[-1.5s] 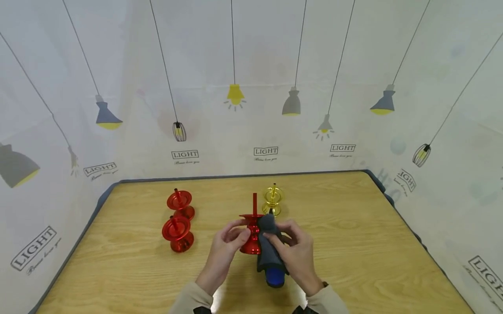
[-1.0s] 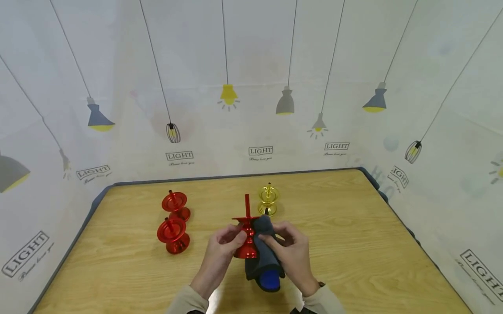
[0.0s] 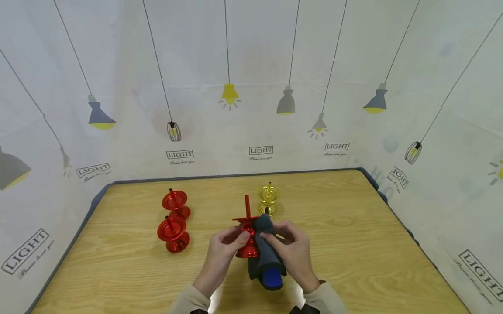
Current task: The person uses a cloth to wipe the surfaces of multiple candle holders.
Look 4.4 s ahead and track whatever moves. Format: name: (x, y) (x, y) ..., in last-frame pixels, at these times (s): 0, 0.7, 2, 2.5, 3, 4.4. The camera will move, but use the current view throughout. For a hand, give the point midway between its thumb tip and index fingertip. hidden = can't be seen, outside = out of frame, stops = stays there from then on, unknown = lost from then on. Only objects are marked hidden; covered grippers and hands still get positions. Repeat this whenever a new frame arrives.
red metallic candle holder: (248, 235) (247, 231) (250, 239) (250, 235) (256, 244) (275, 225)
gray and blue cloth: (266, 251) (265, 250) (268, 255) (268, 254) (274, 257) (317, 250)
left hand: (249, 224) (252, 226) (250, 228) (256, 230) (260, 235) (273, 221)
right hand: (264, 227) (262, 228) (267, 230) (265, 232) (274, 230) (324, 226)

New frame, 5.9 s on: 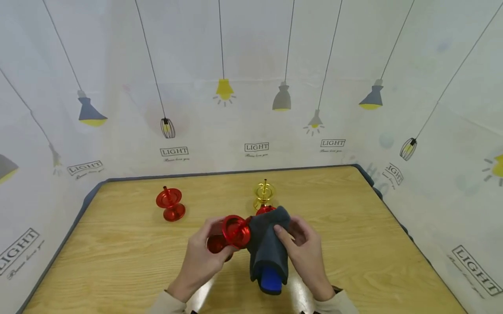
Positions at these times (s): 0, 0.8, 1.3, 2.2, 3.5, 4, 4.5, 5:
red metallic candle holder: (229, 235) (236, 249) (229, 265) (226, 256) (227, 266) (234, 244) (233, 252) (234, 241)
gray and blue cloth: (269, 248) (263, 264) (258, 271) (254, 267) (259, 269) (258, 257) (262, 262) (259, 255)
left hand: (235, 228) (246, 244) (240, 247) (234, 249) (236, 256) (240, 242) (240, 248) (240, 239)
right hand: (275, 220) (258, 236) (251, 240) (249, 236) (251, 240) (258, 227) (256, 232) (259, 225)

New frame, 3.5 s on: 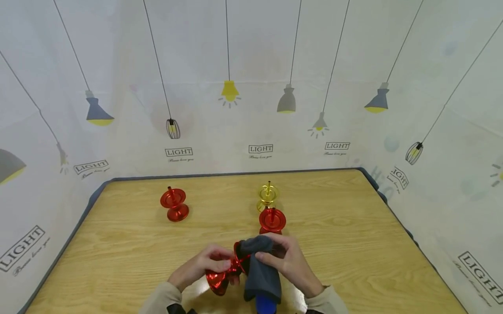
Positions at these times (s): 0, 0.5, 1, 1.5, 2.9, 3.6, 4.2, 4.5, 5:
red metallic candle holder: (230, 267) (237, 246) (236, 254) (238, 243) (237, 257) (240, 241) (238, 257) (241, 245) (237, 259)
gray and blue cloth: (263, 271) (262, 259) (265, 264) (262, 257) (268, 266) (264, 258) (270, 267) (265, 261) (270, 269)
left hand: (240, 257) (243, 243) (244, 249) (244, 240) (246, 251) (244, 238) (247, 250) (243, 240) (248, 256)
right hand: (255, 242) (262, 229) (260, 234) (262, 227) (262, 235) (265, 225) (263, 236) (265, 228) (261, 238)

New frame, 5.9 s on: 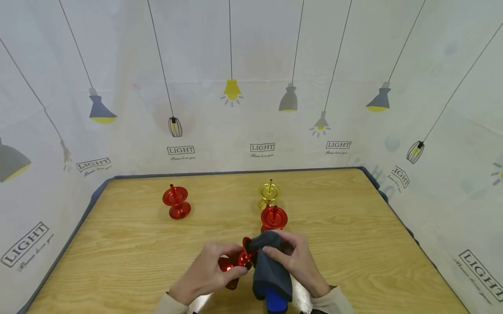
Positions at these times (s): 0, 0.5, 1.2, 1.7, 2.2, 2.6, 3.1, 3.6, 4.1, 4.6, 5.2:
red metallic candle holder: (240, 260) (239, 250) (235, 260) (237, 248) (230, 254) (231, 249) (235, 252) (239, 248) (235, 249) (237, 249) (232, 249)
gray and blue cloth: (271, 270) (266, 262) (267, 268) (262, 262) (265, 252) (257, 248) (256, 249) (257, 244) (257, 246) (254, 240) (255, 247)
left hand: (251, 257) (247, 246) (246, 256) (242, 245) (236, 244) (235, 241) (239, 242) (242, 241) (239, 241) (241, 243) (237, 240)
right hand: (262, 237) (260, 231) (257, 237) (259, 229) (265, 225) (250, 232) (249, 231) (251, 227) stops

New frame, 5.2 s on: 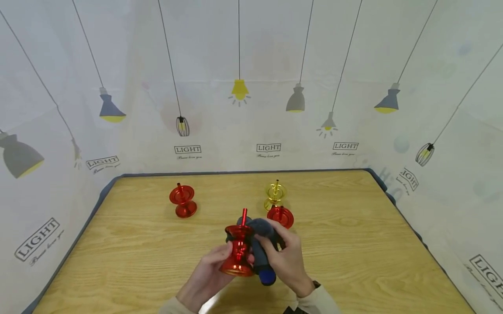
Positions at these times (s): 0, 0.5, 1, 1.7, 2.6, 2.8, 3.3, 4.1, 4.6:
gray and blue cloth: (262, 247) (250, 241) (255, 247) (254, 240) (249, 239) (254, 243) (257, 241) (258, 240) (251, 236)
left hand: (243, 239) (241, 243) (240, 240) (241, 238) (240, 242) (240, 241) (240, 238) (238, 230) (243, 239)

